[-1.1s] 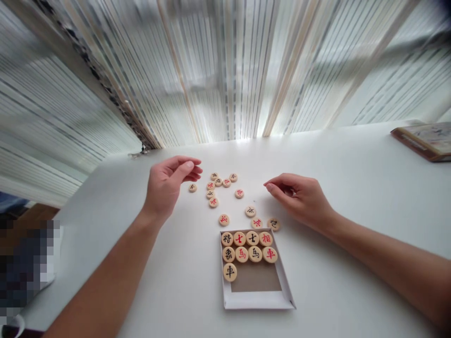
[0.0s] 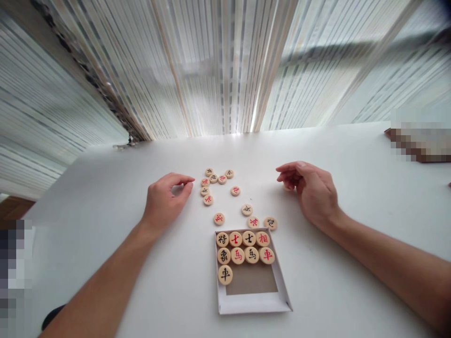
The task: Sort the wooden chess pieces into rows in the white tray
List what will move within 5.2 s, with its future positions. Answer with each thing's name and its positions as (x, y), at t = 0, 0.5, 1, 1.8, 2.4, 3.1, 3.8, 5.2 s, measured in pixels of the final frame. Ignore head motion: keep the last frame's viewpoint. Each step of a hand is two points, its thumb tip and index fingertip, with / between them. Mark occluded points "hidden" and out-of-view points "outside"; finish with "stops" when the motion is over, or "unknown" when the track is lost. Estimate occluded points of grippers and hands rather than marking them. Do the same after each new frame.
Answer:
wooden chess piece with red 炮: (235, 191) (235, 191) (235, 191) (235, 191) (235, 191) (235, 191) (237, 190) (247, 211)
left hand: (190, 182)/(193, 181) (193, 183)/(196, 182) (196, 183)/(198, 182) (196, 184)/(199, 183) (197, 184)/(200, 184) (225, 200)/(237, 192) (235, 197)/(240, 190) (249, 214)/(247, 211)
right hand: (295, 162)/(280, 170) (293, 162)/(280, 172) (293, 159)/(279, 173) (289, 161)/(277, 176) (283, 172)/(271, 181) (263, 203)/(241, 191) (256, 206)/(237, 189) (247, 213)/(243, 207)

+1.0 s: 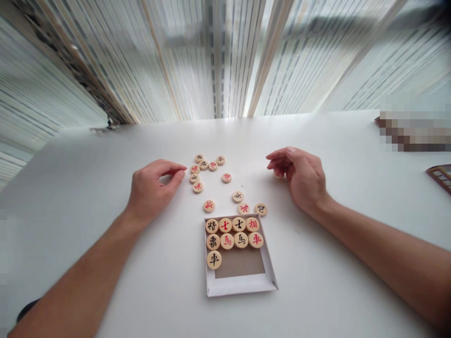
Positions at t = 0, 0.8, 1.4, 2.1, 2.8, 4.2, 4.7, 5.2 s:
wooden chess piece with red 炮: (227, 177) (227, 177) (227, 177) (227, 177) (227, 178) (235, 197) (235, 201) (236, 202)
left hand: (183, 171)/(186, 170) (184, 171)/(187, 170) (184, 171)/(188, 172) (214, 188)/(227, 179) (225, 184)/(230, 177) (238, 200)/(236, 198) (237, 199)/(238, 196) (238, 203)/(237, 201)
right hand: (285, 144)/(270, 160) (280, 146)/(268, 162) (274, 157)/(262, 167) (253, 190)/(230, 179) (246, 192)/(227, 176) (235, 200)/(232, 194) (234, 216)/(237, 200) (236, 211)/(239, 203)

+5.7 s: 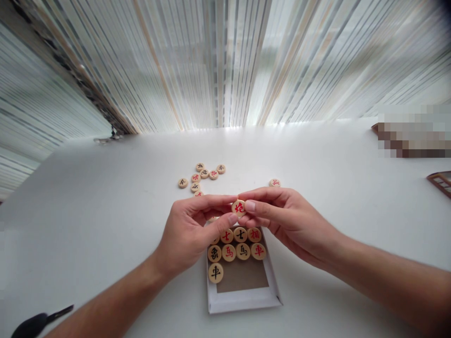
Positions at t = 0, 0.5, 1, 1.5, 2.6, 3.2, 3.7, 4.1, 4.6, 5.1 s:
wooden chess piece with red 炮: (239, 207) (239, 209) (240, 213) (239, 210) (242, 214) (242, 212) (248, 217) (247, 218) (243, 219) (242, 216)
left hand: (240, 218)/(242, 199) (240, 215)/(241, 200) (241, 218)/(248, 216) (240, 215)/(244, 200) (241, 223)/(246, 208) (242, 219)/(245, 204) (241, 229)/(252, 210) (245, 234)/(255, 214) (240, 228)/(247, 210) (231, 223)/(242, 212)
right hand: (240, 207)/(233, 195) (237, 220)/(228, 199) (237, 221)/(236, 211) (239, 210)/(228, 197) (239, 213)/(233, 216) (238, 232)/(229, 207) (236, 230)/(246, 225) (236, 229)/(245, 231) (240, 238)/(233, 225) (246, 224)/(235, 220)

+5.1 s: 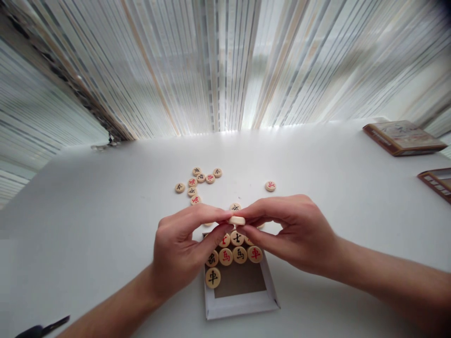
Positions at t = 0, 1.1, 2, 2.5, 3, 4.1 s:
left hand: (228, 227)/(237, 217) (232, 222)/(234, 214) (243, 240)/(251, 224) (242, 237)/(248, 219) (235, 234)/(242, 215) (241, 231)/(236, 219)
right hand: (241, 229)/(230, 225) (237, 232)/(227, 212) (229, 240)/(244, 240) (232, 239)/(242, 236) (235, 249)/(236, 232) (240, 234)/(234, 226)

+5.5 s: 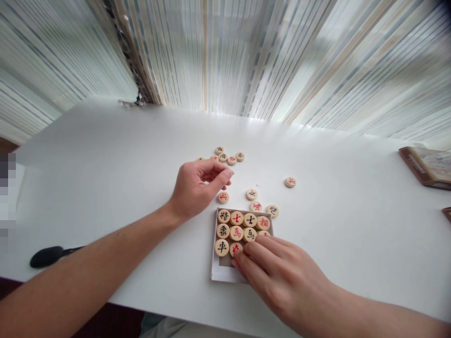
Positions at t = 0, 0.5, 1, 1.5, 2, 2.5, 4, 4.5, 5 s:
wooden chess piece with red 炮: (231, 161) (231, 161) (231, 161) (231, 161) (231, 161) (231, 161) (258, 190) stops
left hand: (233, 173)/(233, 178) (233, 172)/(232, 177) (233, 172)/(232, 178) (232, 170)/(231, 177) (202, 143)/(206, 150) (205, 157)/(207, 157) (255, 195)/(261, 187) (264, 191)/(263, 189) (258, 195)/(262, 192)
right hand: (246, 260)/(245, 271) (245, 260)/(241, 269) (250, 261)/(244, 271) (248, 261)/(247, 273) (274, 182)/(271, 188) (270, 179)/(257, 182) (270, 194)/(261, 187) (264, 191)/(255, 182) (264, 196)/(256, 190)

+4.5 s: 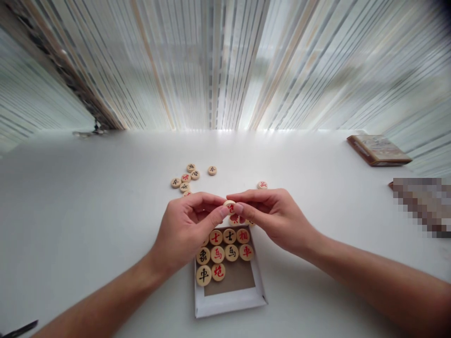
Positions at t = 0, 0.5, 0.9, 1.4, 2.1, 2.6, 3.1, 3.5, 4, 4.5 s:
wooden chess piece with red 炮: (230, 207) (234, 209) (231, 207) (238, 212) (235, 217) (234, 209) (233, 211) (234, 210) (233, 215) (235, 225)
left hand: (235, 209)/(234, 207) (231, 214)/(234, 210) (234, 212)/(234, 200) (234, 220)/(244, 205) (237, 227)/(246, 211) (228, 219)/(231, 207) (231, 215)/(228, 205) (230, 218)/(235, 203) (235, 228)/(237, 205) (233, 228)/(244, 217)
right hand: (231, 212)/(224, 202) (231, 218)/(227, 209) (231, 212)/(223, 205) (227, 231)/(227, 212) (231, 229)/(232, 225) (238, 217)/(229, 208) (232, 229)/(227, 202) (230, 224)/(219, 214) (233, 214)/(232, 241) (226, 228)/(244, 245)

